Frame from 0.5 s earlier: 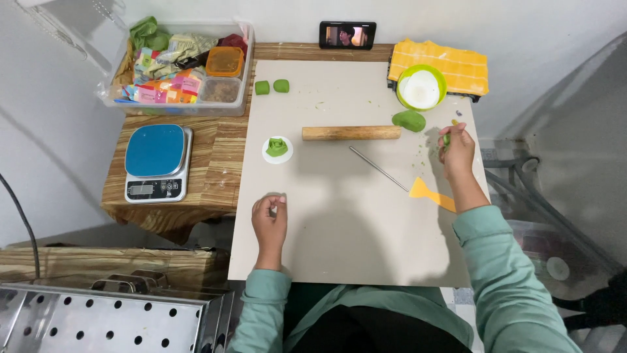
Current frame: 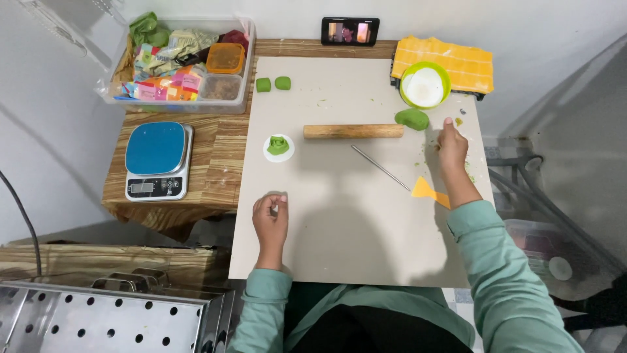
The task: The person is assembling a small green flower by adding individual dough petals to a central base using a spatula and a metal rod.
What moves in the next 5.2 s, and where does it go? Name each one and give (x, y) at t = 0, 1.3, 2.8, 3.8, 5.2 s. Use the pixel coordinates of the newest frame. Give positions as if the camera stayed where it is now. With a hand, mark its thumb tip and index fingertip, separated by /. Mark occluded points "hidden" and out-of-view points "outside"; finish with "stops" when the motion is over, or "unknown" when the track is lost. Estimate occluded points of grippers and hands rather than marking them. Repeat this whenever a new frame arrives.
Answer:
small green dough piece: hidden (440, 141) (450, 130) (449, 132) (447, 127)
right hand: (450, 121)/(441, 142) (443, 122)/(446, 115) (442, 134)/(447, 115) (449, 132)/(449, 125) (442, 128)/(438, 123)

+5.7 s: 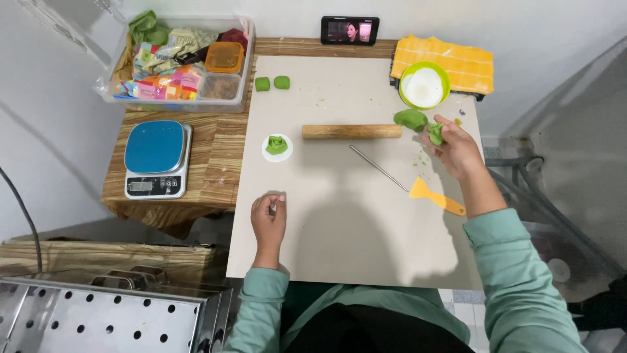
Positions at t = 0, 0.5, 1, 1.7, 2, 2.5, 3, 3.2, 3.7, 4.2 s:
small green dough piece: (435, 133) (452, 126) (455, 131) (445, 137) (441, 139) (453, 159) (447, 160) (445, 160) (439, 162) (459, 153)
right hand: (445, 128)/(439, 118) (454, 121)/(447, 120) (461, 113)/(461, 120) (454, 109)/(443, 126) (444, 125)/(444, 126) (470, 131)/(458, 147) (436, 141)/(445, 143) (471, 129)/(451, 146) (439, 143)/(441, 151) (449, 143)/(448, 153)

